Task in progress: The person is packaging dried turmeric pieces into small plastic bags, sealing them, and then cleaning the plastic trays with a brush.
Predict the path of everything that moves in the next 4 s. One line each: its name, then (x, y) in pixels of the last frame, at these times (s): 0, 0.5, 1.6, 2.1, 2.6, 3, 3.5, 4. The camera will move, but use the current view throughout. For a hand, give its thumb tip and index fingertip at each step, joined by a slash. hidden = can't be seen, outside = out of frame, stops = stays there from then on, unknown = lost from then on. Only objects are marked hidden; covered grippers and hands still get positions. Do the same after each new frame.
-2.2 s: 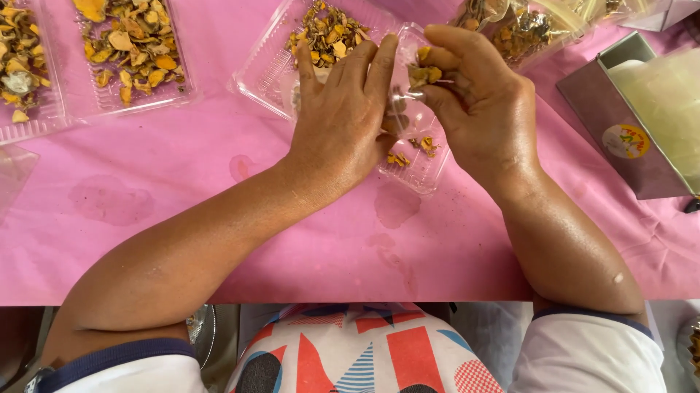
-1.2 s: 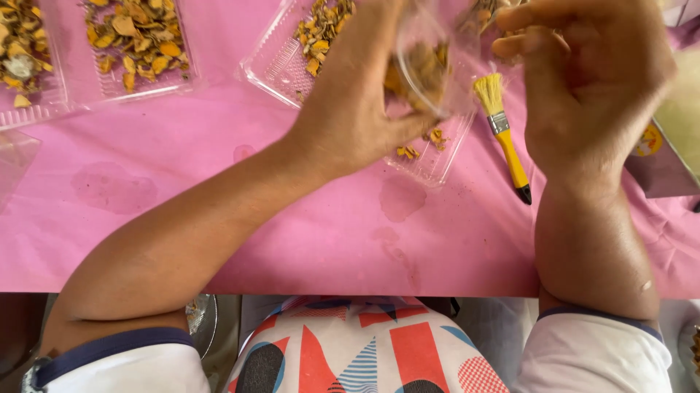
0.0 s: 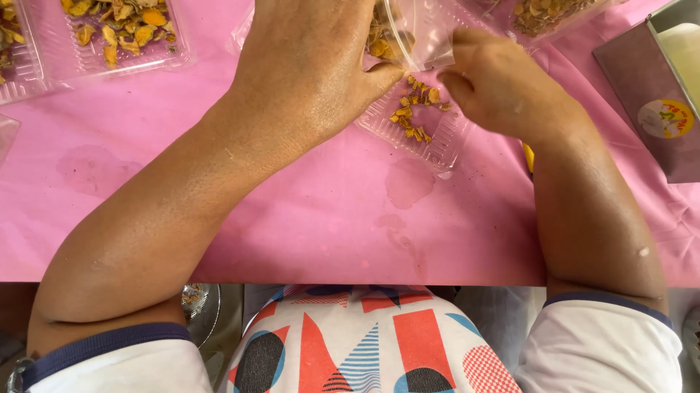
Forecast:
clear zip bag of dried turmeric: (391, 40) (377, 50) (311, 64) (312, 66) (309, 64) (396, 35) hidden outside
small bunch of dried turmeric pieces: (416, 110) (413, 113) (425, 144) (434, 108) (435, 110) (411, 110) (410, 100) (404, 105)
right hand: (449, 76)/(422, 72) (448, 87)/(417, 87) (431, 125)/(434, 139) (447, 141)/(460, 153) (457, 123)/(439, 101) (430, 103)/(412, 83) (412, 119)/(391, 67) (438, 112)/(412, 123)

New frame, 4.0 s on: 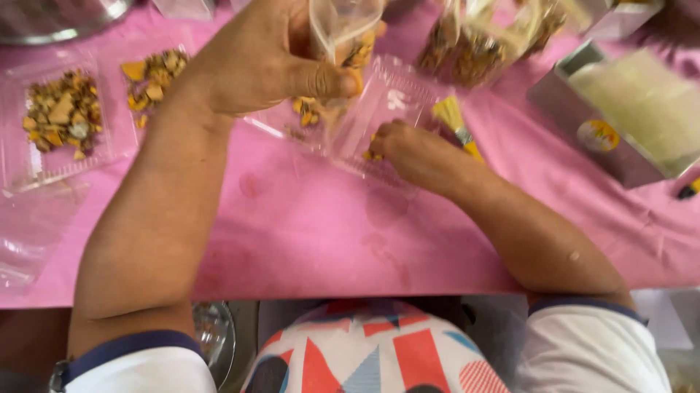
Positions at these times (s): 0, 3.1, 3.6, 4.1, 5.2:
clear zip bag of dried turmeric: (345, 49) hidden (347, 101) (349, 101) (373, 107)
right hand: (403, 153)/(385, 164) (407, 148)/(376, 127) (396, 151)/(385, 152) (414, 155)/(396, 165) (381, 76)/(371, 76)

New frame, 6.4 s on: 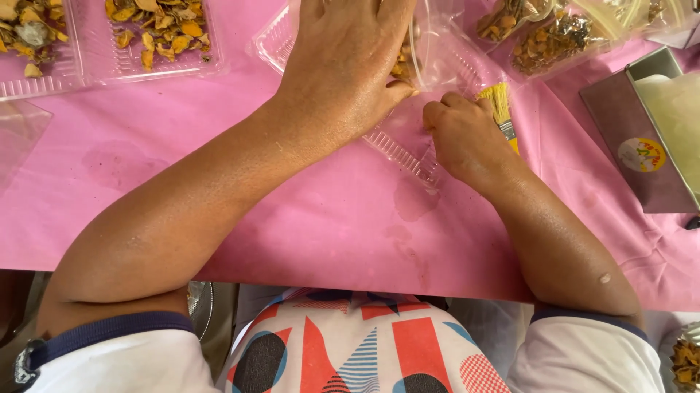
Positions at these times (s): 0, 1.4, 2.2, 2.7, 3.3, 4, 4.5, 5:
clear zip bag of dried turmeric: (416, 57) (473, 52) (451, 54) (461, 69) (446, 90) (449, 33) (486, 27) (483, 14)
left hand: (388, 58)/(401, 7) (467, 80)/outside (467, 1)/outside (482, 36)/(479, 32) (470, 41)/(472, 26) outside (439, 37)/(438, 21) (441, 31)/(435, 12)
right hand: (460, 135)/(432, 133) (520, 59)/(526, 36) (510, 104)/(494, 39) (481, 99)/(415, 106) (501, 107)/(501, 127) (499, 31)/(502, 47) (545, 2)/(552, 16) (541, 25)/(553, 6)

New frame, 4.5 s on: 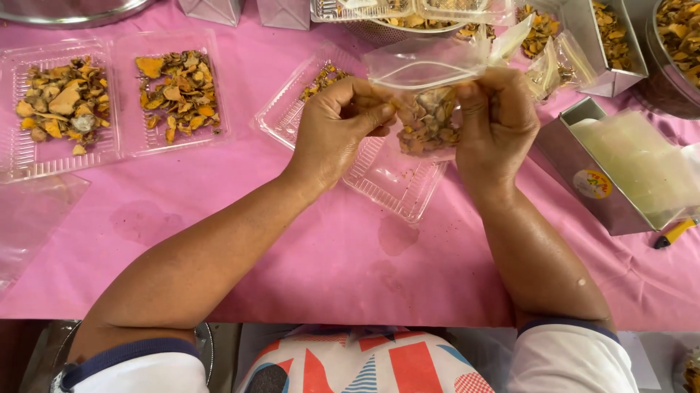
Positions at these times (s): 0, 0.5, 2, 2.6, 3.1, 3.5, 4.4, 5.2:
clear zip bag of dried turmeric: (427, 100) (423, 92) (403, 135) (412, 134) (413, 142) (406, 147) (407, 142) (413, 146)
left hand: (394, 109)/(392, 99) (394, 105)/(387, 94) (399, 106)/(403, 97) (406, 125)/(403, 123) (395, 123)/(409, 114) (397, 122)/(408, 110) (399, 110)/(398, 107) (397, 124)/(396, 128)
right hand: (463, 83)/(472, 90) (464, 97)/(473, 84) (413, 130)/(406, 110) (420, 122)/(421, 110) (418, 125)/(417, 103) (415, 135)/(418, 122) (423, 115)/(425, 109) (407, 128)/(412, 122)

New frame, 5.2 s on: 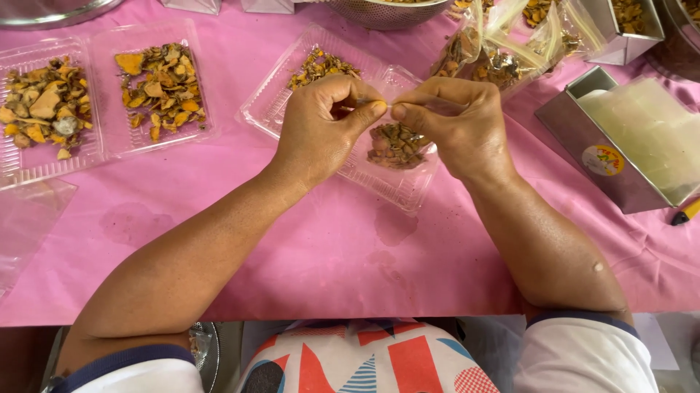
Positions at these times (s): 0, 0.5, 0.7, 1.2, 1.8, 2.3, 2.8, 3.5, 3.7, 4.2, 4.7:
clear zip bag of dried turmeric: (399, 131) (394, 113) (394, 121) (397, 109) (395, 104) (400, 75) (398, 68) (349, 45) (354, 45) (387, 41) (398, 46)
left hand: (382, 108)/(380, 112) (375, 91)/(367, 83) (374, 91)/(368, 85) (367, 74)/(366, 70) (359, 73)/(360, 67) (359, 80)/(360, 70) (359, 77)/(360, 70) (318, 44)/(326, 23) (321, 49)/(340, 41) (350, 74)/(365, 61) (360, 80)/(375, 74)
right hand: (391, 112)/(396, 105) (418, 93)/(414, 77) (417, 92)/(416, 78) (436, 76)/(438, 69) (442, 73)/(435, 63) (463, 52)/(443, 48) (422, 76)/(442, 72) (418, 84)/(404, 82) (401, 100)/(385, 88) (421, 86)/(431, 91) (423, 84)/(440, 88)

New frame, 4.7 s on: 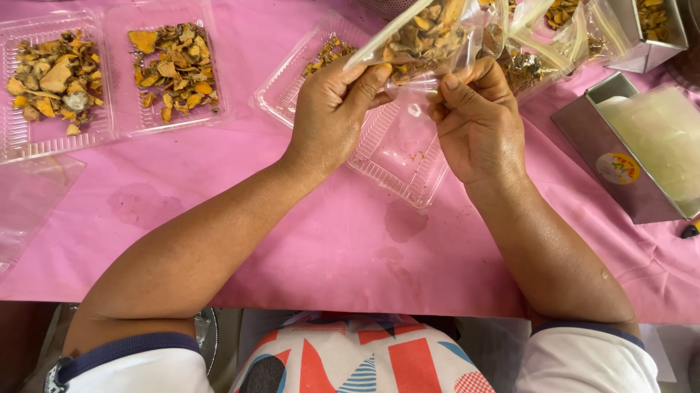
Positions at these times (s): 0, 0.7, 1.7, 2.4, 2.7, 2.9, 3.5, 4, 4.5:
clear zip bag of dried turmeric: (424, 39) (390, 70) (397, 103) (400, 114) (485, 111) (477, 119) (482, 119) (487, 113) (472, 114)
left hand: (383, 72)/(398, 67) (409, 139)/(396, 14) (406, 178)/(413, 54) (423, 174)/(419, 116) (394, 148)/(411, 38) (399, 135)/(409, 62) (402, 116)/(401, 104) (404, 120)/(396, 114) (405, 115)/(397, 116)
right hand: (445, 81)/(463, 85) (427, 90)/(430, 99) (418, 97)/(417, 110) (422, 91)/(425, 105) (441, 137)/(438, 95) (446, 142)/(424, 95) (485, 99)/(425, 96) (462, 92)/(415, 103) (474, 87)/(413, 108)

